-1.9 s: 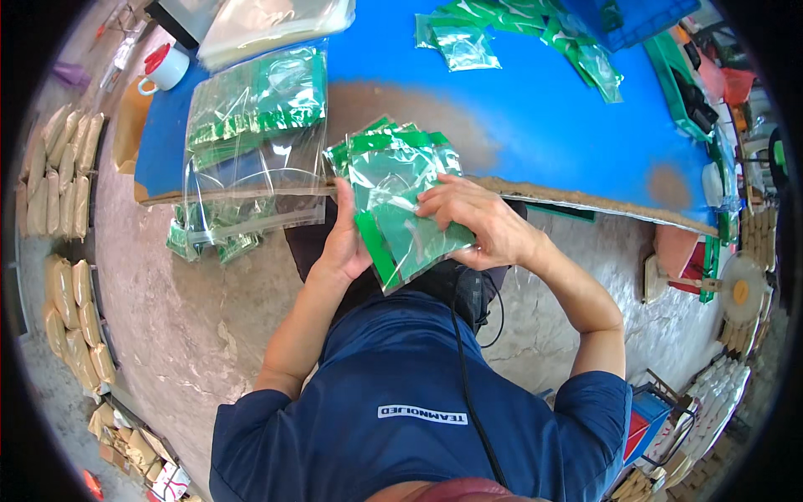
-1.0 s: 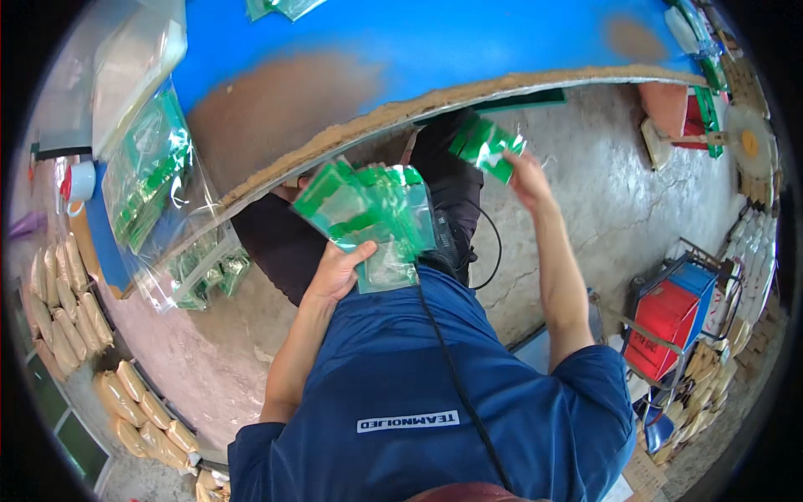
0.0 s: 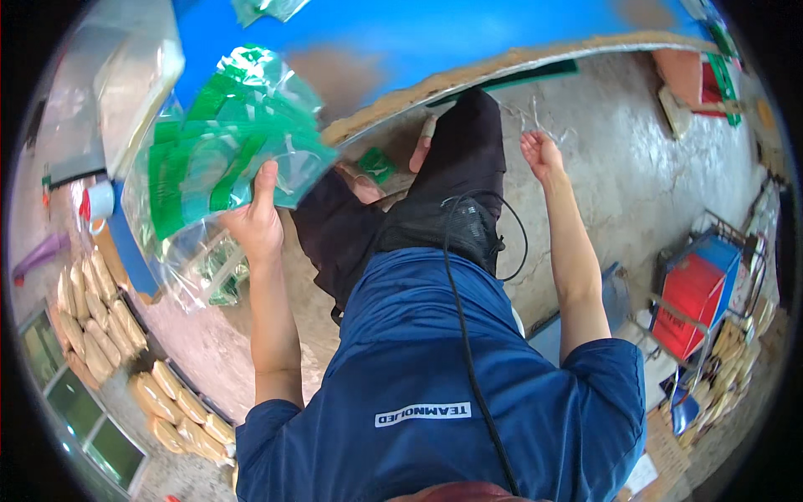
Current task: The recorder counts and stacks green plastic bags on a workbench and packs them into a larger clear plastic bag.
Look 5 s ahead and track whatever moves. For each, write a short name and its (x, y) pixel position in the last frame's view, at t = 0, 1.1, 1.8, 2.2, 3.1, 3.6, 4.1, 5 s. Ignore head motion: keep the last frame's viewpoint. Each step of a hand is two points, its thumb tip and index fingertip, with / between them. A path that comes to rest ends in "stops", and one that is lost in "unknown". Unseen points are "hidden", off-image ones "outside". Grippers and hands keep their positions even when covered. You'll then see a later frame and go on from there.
stack of green plastic bags: (236, 148) (237, 102) (231, 120) (228, 133) (241, 103) (269, 74) (271, 89) hidden
left hand: (268, 170)/(242, 151) (265, 106)/(249, 95) (257, 126)/(235, 116) (260, 137)/(239, 123) (264, 118)/(263, 100) (297, 109)/(251, 71) (307, 121)/(284, 91) (399, 237)/(404, 234)
right hand: (537, 131)/(528, 131) (532, 125)/(522, 124) (368, 136)/(368, 127) (382, 164)/(384, 154) (273, 99)/(272, 91) (305, 108)/(293, 33) (310, 129)/(283, 56) outside

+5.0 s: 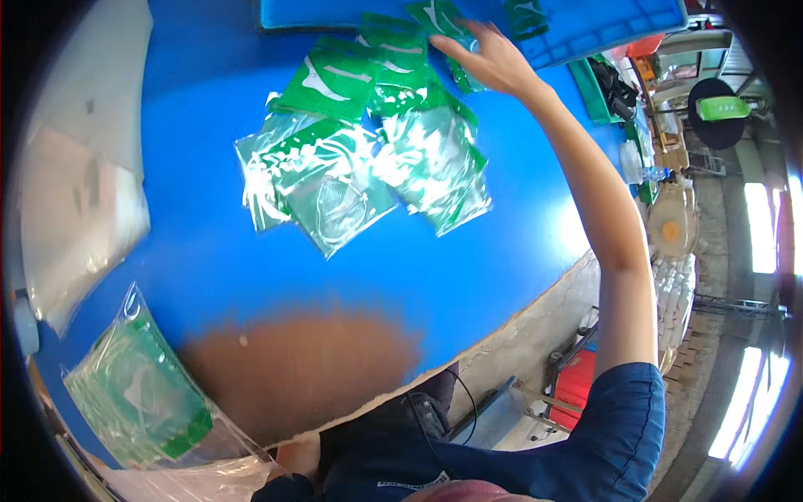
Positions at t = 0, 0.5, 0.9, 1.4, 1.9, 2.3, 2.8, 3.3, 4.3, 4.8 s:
stack of green plastic bags: hidden hidden (307, 363) (315, 419) (319, 405) (311, 400) (299, 411) (285, 410) (297, 423) (294, 417)
loose bunch of green plastic bags: (376, 119) (373, 172) (383, 173) (389, 182) (394, 188) (387, 181) (391, 189) (408, 168) (404, 173) (421, 202)
small clear bag with green strip: (467, 65) (488, 85) (509, 84) (496, 90) stops
left hand: (334, 394)/(336, 388) (346, 322)/(347, 314) (306, 365)/(302, 353) (330, 452)/(317, 411) (330, 435)/(319, 396) (325, 438)/(310, 395) (316, 450)/(294, 409) (303, 450)/(286, 405) (308, 458)/(296, 410) (313, 454)/(295, 405)
right hand: (431, 52)/(445, 31) (374, 141)/(400, 76) (477, 94)/(489, 71) (403, 359)/(408, 315) (390, 368)/(395, 325) (401, 318)/(404, 294) (331, 348)/(319, 322) (308, 238)/(329, 178) (345, 265)/(347, 220) (324, 286)/(310, 267)

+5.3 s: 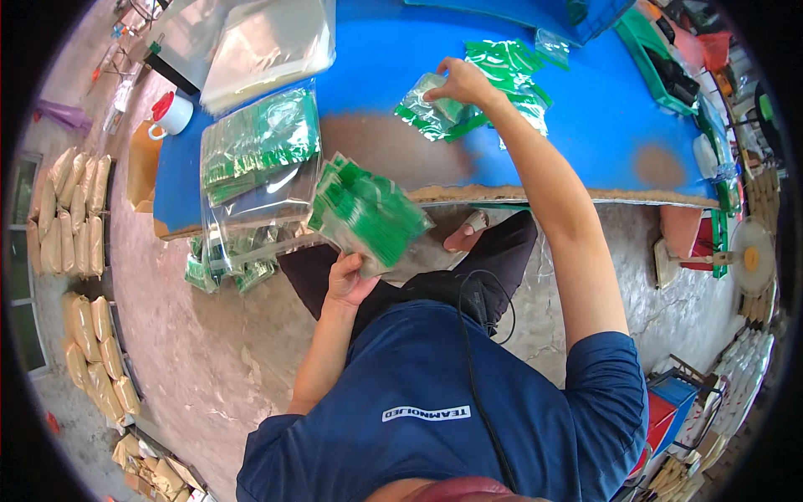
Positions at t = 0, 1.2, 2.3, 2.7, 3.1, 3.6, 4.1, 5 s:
stack of green plastic bags: (366, 216) (371, 205) (377, 214) (380, 126) (408, 136) (408, 117) (404, 122) (439, 127)
loose bunch of green plastic bags: (489, 90) (505, 84) stops
left hand: (353, 259)/(368, 230) (355, 245)/(368, 222) (380, 251)/(381, 225) (400, 191)/(389, 151) (405, 177)/(388, 114) (416, 160)/(366, 81) (412, 169)/(374, 97) (440, 177)/(414, 118)
right hand: (425, 98)/(443, 76) (482, 145)/(495, 132) (423, 194)/(444, 151) (427, 191)/(436, 82) (416, 181)/(440, 107) (412, 168)/(435, 101) (409, 172)/(429, 112) (437, 176)/(432, 145)

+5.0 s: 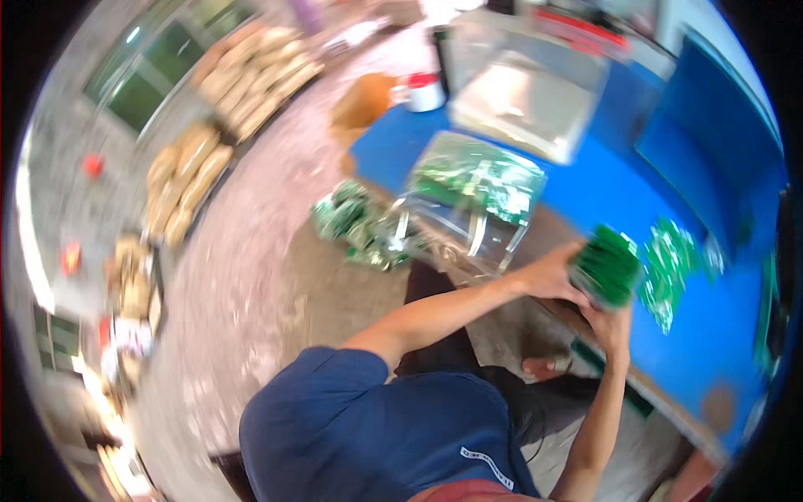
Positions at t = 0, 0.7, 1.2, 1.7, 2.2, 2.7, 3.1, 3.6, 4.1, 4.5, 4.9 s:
stack of green plastic bags: (606, 267) (595, 292) (559, 317) (606, 281) (603, 272) (537, 249) (538, 218) (522, 210) (521, 213) (509, 221) (528, 224)
large clear bag holding green bags: (470, 198) (470, 198) (470, 198) (470, 198) (477, 199) (499, 204) (504, 212) (506, 226) (510, 228) (516, 233) (532, 239)
left hand: (584, 305)/(595, 248) (559, 325)/(576, 308) (559, 290)/(565, 279) (443, 250)/(453, 209) (431, 210)/(433, 203) (501, 221)/(504, 218) (538, 241)/(540, 238) (486, 176)/(483, 165) (484, 173)/(495, 164) (492, 165)/(510, 169) (502, 214)/(509, 178)
right hand: (579, 302)/(591, 277) (579, 315)/(537, 314) (560, 334)/(599, 295) (590, 299)/(641, 288) (597, 293)/(642, 272) (544, 248)/(554, 237) (539, 210)/(548, 204) (544, 212)/(542, 215) (536, 196)/(556, 211) (533, 224)/(571, 215) (538, 247)/(567, 234)

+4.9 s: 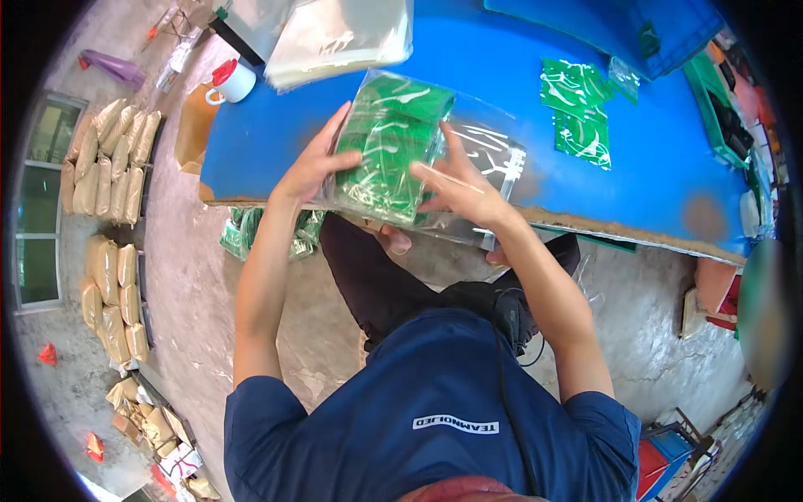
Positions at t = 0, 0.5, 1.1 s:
stack of green plastic bags: (393, 144) (396, 144) (422, 128)
left hand: (361, 150)/(355, 107) (367, 155)/(360, 91) (357, 134)/(352, 102)
right hand: (415, 162)/(448, 128) (440, 125)/(433, 136) (395, 227)/(385, 211)

